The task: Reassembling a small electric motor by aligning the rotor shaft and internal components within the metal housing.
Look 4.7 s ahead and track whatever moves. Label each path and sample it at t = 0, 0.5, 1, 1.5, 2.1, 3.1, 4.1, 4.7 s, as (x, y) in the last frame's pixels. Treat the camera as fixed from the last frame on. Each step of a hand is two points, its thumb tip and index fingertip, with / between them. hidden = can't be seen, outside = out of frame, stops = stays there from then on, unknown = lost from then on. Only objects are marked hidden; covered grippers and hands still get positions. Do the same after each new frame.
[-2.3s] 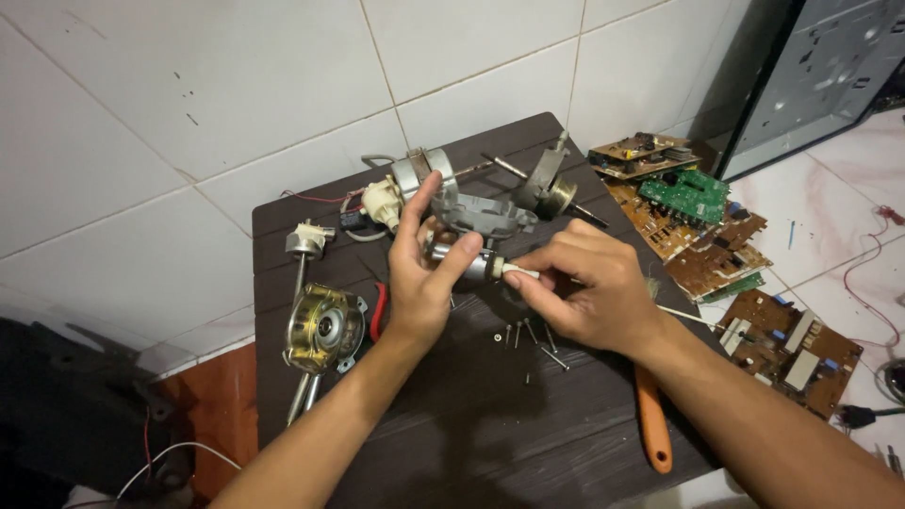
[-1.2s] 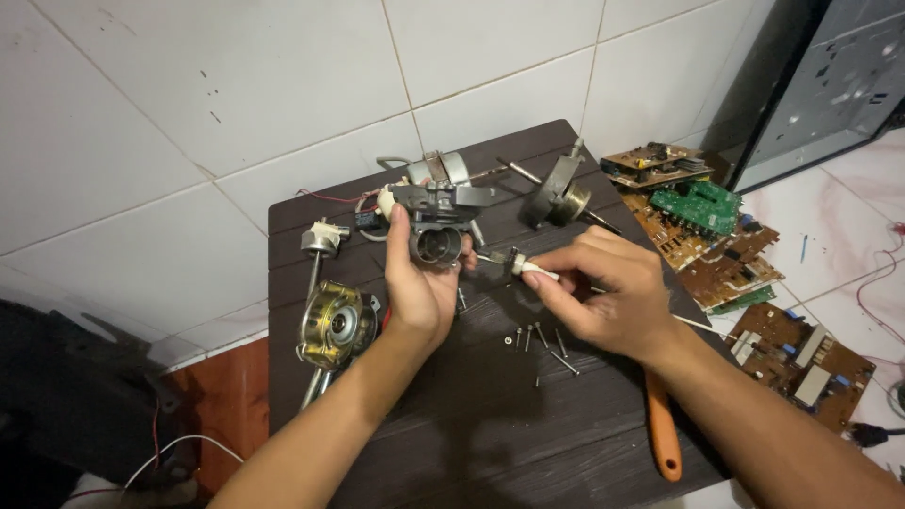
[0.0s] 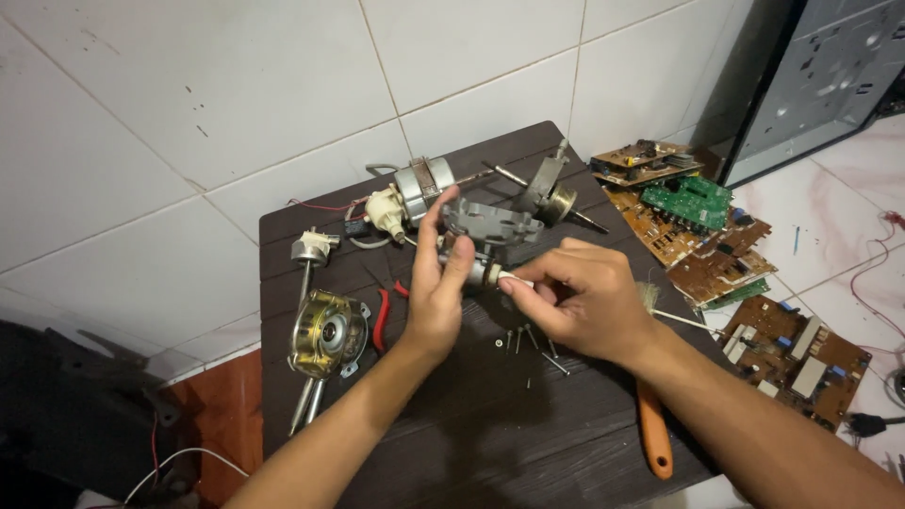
gray metal motor housing: (486, 238) (485, 233) (478, 224) (465, 217) (440, 222) (472, 250) (438, 246) (475, 253)
gear with white plastic shaft: (502, 277) (501, 272) (504, 265) (501, 262) (508, 263) (499, 277) (525, 281) (500, 282)
left hand: (461, 238)/(448, 189) (482, 241)/(445, 180) (487, 244)/(430, 177) (488, 243)/(416, 180) (386, 214)/(431, 203) (429, 232)/(454, 194) (382, 226)/(451, 195) (428, 236)/(465, 197)
right hand: (508, 281)/(513, 282) (514, 283)/(521, 287) (517, 272)/(515, 279) (516, 274)/(520, 279) (517, 274)/(522, 277) (507, 279)/(511, 277) (538, 274)/(551, 301) (512, 286)/(513, 278)

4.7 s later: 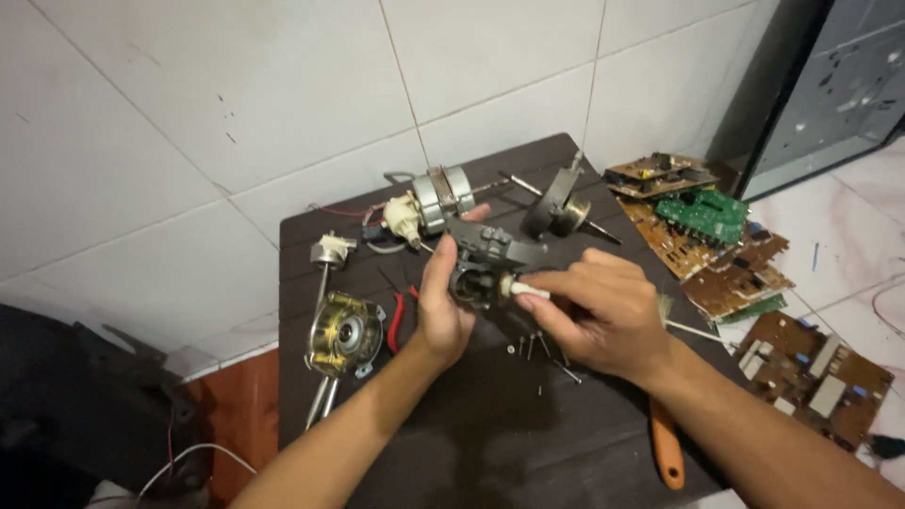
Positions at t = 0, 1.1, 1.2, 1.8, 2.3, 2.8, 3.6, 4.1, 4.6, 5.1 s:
gray metal motor housing: (489, 260) (492, 246) (492, 249) (509, 249) (507, 244) (509, 248) (499, 242) (498, 247) (510, 251) (511, 250)
left hand: (445, 242)/(480, 206) (467, 244)/(461, 197) (463, 248)/(466, 205) (493, 258)/(469, 198) (510, 269)/(461, 203) (512, 271)/(463, 205) (496, 257)/(463, 205) (483, 256)/(470, 206) (482, 241)/(486, 207) (482, 244)/(483, 205)

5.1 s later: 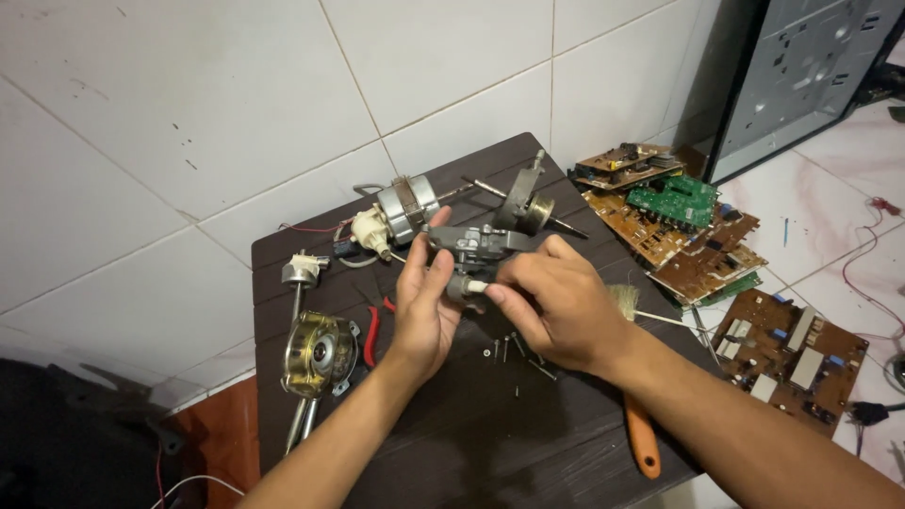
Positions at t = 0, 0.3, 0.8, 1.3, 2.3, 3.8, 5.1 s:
gray metal motor housing: (475, 254) (478, 259) (449, 244) (433, 260) (445, 263) (445, 269) (436, 258)
left hand: (444, 252)/(445, 212) (448, 259)/(444, 215) (409, 241)/(417, 208) (378, 248)/(428, 209) (396, 252)/(438, 219) (390, 249)/(442, 220) (385, 245)/(430, 223)
right hand: (491, 291)/(498, 289) (492, 287)/(507, 304) (515, 275)/(520, 279) (512, 280)/(514, 280) (492, 281)/(485, 276) (485, 293)/(474, 289) (490, 281)/(482, 272)

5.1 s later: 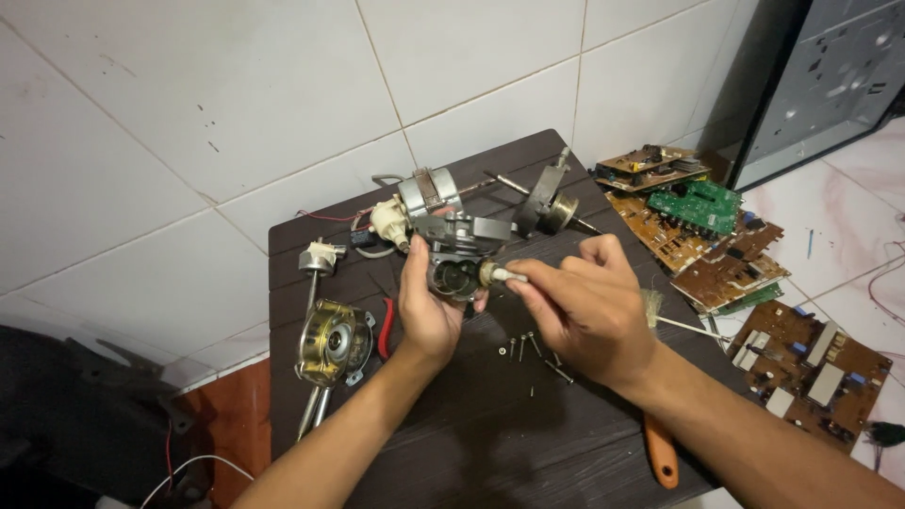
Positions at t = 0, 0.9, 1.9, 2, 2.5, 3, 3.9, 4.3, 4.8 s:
gray metal motor housing: (460, 249) (478, 251) (464, 250) (464, 251) (479, 264) (469, 256) (473, 260) (469, 251) (477, 254)
gear with white plastic shaft: (495, 273) (489, 284) (496, 283) (493, 285) (495, 296) (502, 283) (497, 293) (504, 282) (510, 279)
left hand: (409, 234)/(455, 213) (431, 232)/(478, 245) (420, 239)/(448, 201) (418, 238)/(449, 201) (429, 245)/(472, 206) (422, 242)/(460, 201) (427, 243)/(460, 200) (421, 245)/(449, 197) (427, 251)/(454, 200)
right hand: (518, 275)/(510, 265) (508, 282)/(503, 279) (513, 278)/(509, 274) (511, 280)/(507, 279) (512, 293)/(506, 290) (523, 291)/(517, 278) (515, 288)/(510, 285) (523, 280)/(519, 276) (528, 278)/(524, 272)

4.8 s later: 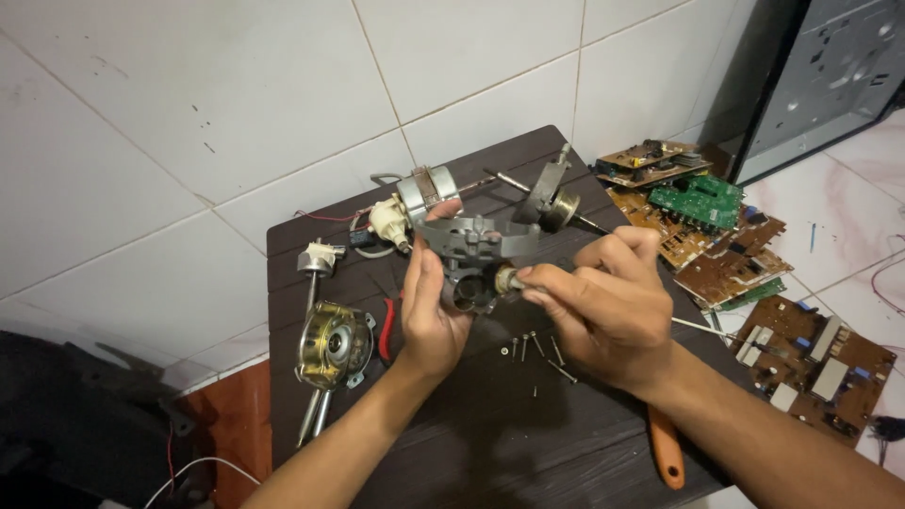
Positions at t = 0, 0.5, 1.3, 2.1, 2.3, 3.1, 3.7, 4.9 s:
gray metal motor housing: (475, 254) (464, 250) (482, 254) (492, 250) (489, 244) (482, 249) (463, 235) (494, 245)
gear with white plastic shaft: (508, 280) (500, 282) (495, 293) (509, 291) (507, 286) (506, 290) (488, 291) hidden
left hand: (424, 253)/(451, 200) (415, 242)/(447, 196) (443, 255)/(464, 206) (480, 278)/(449, 203) (470, 269)/(439, 205) (495, 281)/(427, 208) (504, 273)/(394, 198) (523, 288)/(416, 217)
right hand: (526, 279)/(522, 273) (522, 277)/(519, 270) (517, 292)/(511, 284) (510, 290)/(532, 299) (511, 288)/(518, 281) (515, 286)/(516, 285) (534, 171)/(519, 178) (481, 309)/(533, 175)

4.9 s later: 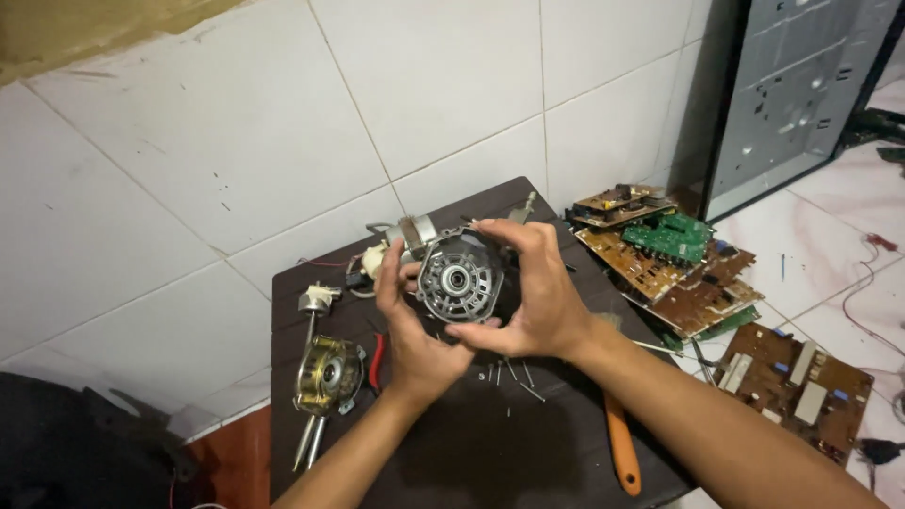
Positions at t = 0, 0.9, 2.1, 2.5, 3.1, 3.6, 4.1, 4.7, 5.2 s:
gray metal motor housing: (460, 279) (460, 280) (458, 286) (456, 283) (457, 292) (445, 294) (450, 298) (456, 286) (458, 290)
left hand: (489, 315)/(394, 257) (459, 293)/(421, 260) (456, 292)/(428, 267) (455, 292)/(428, 267) (455, 295)/(429, 271) (361, 283)/(434, 254) (384, 280)/(457, 288) (417, 278)/(437, 278) (450, 301)/(434, 271)
right hand: (452, 332)/(487, 222) (463, 322)/(466, 251) (456, 327)/(463, 258) (458, 326)/(462, 262) (457, 328)/(463, 266) (446, 345)/(465, 274) (455, 351)/(469, 271) (462, 340)/(472, 238) (477, 327)/(464, 236)

